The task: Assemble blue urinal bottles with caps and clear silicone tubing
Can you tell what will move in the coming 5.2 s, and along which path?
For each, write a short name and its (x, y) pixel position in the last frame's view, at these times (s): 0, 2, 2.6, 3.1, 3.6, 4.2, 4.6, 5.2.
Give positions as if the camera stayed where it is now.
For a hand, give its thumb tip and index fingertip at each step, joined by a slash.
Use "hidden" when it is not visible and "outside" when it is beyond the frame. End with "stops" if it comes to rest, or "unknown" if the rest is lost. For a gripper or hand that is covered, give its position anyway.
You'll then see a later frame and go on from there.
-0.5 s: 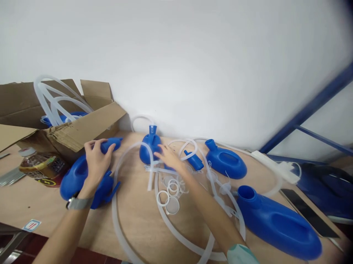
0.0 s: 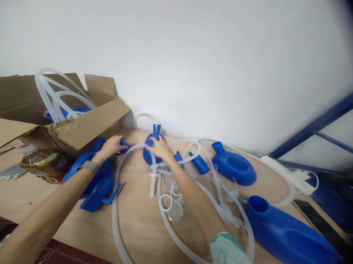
clear tube with connector tip: (145, 114) (152, 122) (154, 129) (146, 128) (170, 151) stops
left hand: (126, 147)/(124, 141) (154, 123)/(152, 121) (153, 129)/(143, 130) (151, 124)/(140, 132) (189, 207)/(186, 204) (149, 193)/(151, 193) (127, 202)/(120, 190) (126, 196)/(132, 185)

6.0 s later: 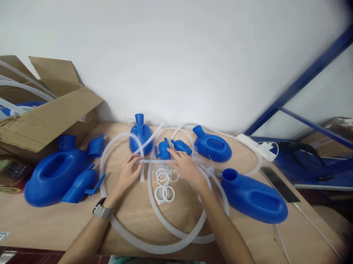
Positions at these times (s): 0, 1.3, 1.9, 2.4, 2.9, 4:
blue funnel receiver with hook: (164, 149) (198, 143) (201, 146) (192, 151) (191, 154) (189, 153)
white plastic ring: (162, 175) (162, 175) (162, 170) (162, 170) (163, 169) (165, 150)
right hand: (170, 159)/(168, 149) (192, 146)/(197, 130) (194, 151)/(200, 138) (188, 157)/(191, 143) (187, 159)/(188, 147) (187, 167)/(192, 144)

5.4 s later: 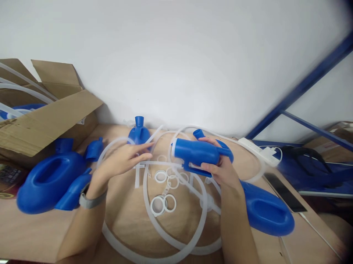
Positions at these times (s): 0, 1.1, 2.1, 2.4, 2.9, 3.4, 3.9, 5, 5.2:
blue funnel receiver with hook: (199, 153) (195, 161) (193, 168) (195, 167) (199, 172) (198, 176) (201, 182) (197, 175) (199, 169)
long clear tube with caps: (154, 260) (108, 254) (100, 253) (100, 253) (93, 253) (93, 255) (95, 255) (92, 256) (95, 205)
white plastic ring: (174, 147) (169, 149) (165, 156) (168, 158) (170, 169) (167, 175) (168, 178) (168, 166) (172, 164)
left hand: (151, 156)/(154, 144) (150, 139)/(158, 133) (156, 162)/(164, 153) (158, 171)/(168, 159) (160, 177)/(168, 154) (161, 188)/(165, 157) (166, 193)/(171, 158) (169, 174)/(176, 156) (173, 169)/(177, 153)
right hand: (199, 163)/(199, 141) (192, 176)/(196, 153) (189, 189)/(194, 167) (195, 187)/(197, 163) (206, 192)/(203, 161) (207, 198)/(201, 173) (208, 202)/(203, 178) (195, 193)/(194, 173) (199, 185)/(196, 164)

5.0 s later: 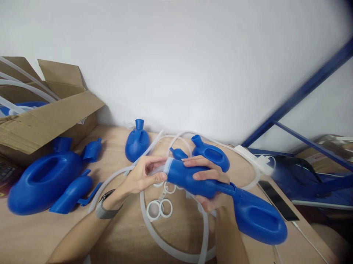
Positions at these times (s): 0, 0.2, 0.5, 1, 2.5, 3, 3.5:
blue funnel receiver with hook: (196, 178) (198, 173) (248, 157) (211, 150) (195, 157) (201, 157) (200, 157)
long clear tube with caps: (88, 258) (93, 206) (93, 244) (215, 254) (208, 250) (209, 251) (210, 253)
white plastic ring: (168, 169) (172, 167) (239, 146) (200, 137) (178, 145) (182, 145) (180, 143)
left hand: (168, 177)/(175, 160) (173, 172)/(176, 157) (166, 166)/(168, 150) (173, 173)/(188, 164) (173, 169)/(174, 170) (179, 171)/(177, 168) (175, 159)/(169, 155)
right hand: (194, 196)/(194, 176) (198, 189)/(195, 168) (270, 161)/(254, 148) (228, 148)/(215, 143) (208, 152)/(200, 145) (214, 155)/(208, 145) (207, 159)/(208, 144)

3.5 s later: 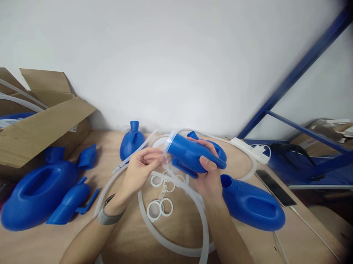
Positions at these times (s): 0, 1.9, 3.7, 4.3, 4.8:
blue funnel receiver with hook: (192, 154) (183, 155) (277, 147) (268, 150) (203, 150)
long clear tube with caps: (205, 248) (202, 250) (123, 260) (171, 253) (185, 253)
white plastic ring: (170, 142) (165, 142) (262, 126) (250, 130) (187, 138)
left hand: (167, 158)/(163, 155) (170, 159)/(158, 148) unknown
right hand: (198, 155)/(199, 140) (187, 155)/(190, 145) (302, 156)/(302, 146) (290, 154)/(284, 143) (199, 150)/(204, 140)

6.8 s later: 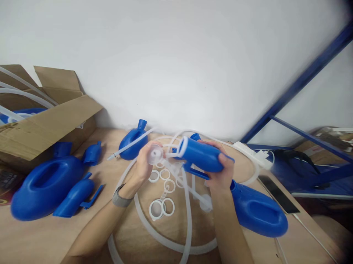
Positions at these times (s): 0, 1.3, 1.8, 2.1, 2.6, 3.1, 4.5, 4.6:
blue funnel receiver with hook: (203, 156) (180, 166) stops
long clear tube with caps: (186, 253) outside (102, 239) (79, 228) (74, 219) (83, 234) (73, 236) (73, 236)
large blue urinal bottle: (258, 210) (247, 206) (235, 201) (232, 201) (240, 208) (238, 205) stops
left hand: (151, 140)/(160, 147) (167, 161)/(169, 149) (208, 172)/(205, 166) (214, 169)/(208, 168) (212, 169)/(209, 168) (217, 165)/(207, 174) unknown
right hand: (219, 151)/(208, 144) (245, 201)/(244, 185) (232, 195)/(232, 183) (228, 195)/(229, 182) (214, 189)/(216, 166) (208, 186)/(215, 171) (228, 197)/(225, 178) (230, 198)/(227, 179)

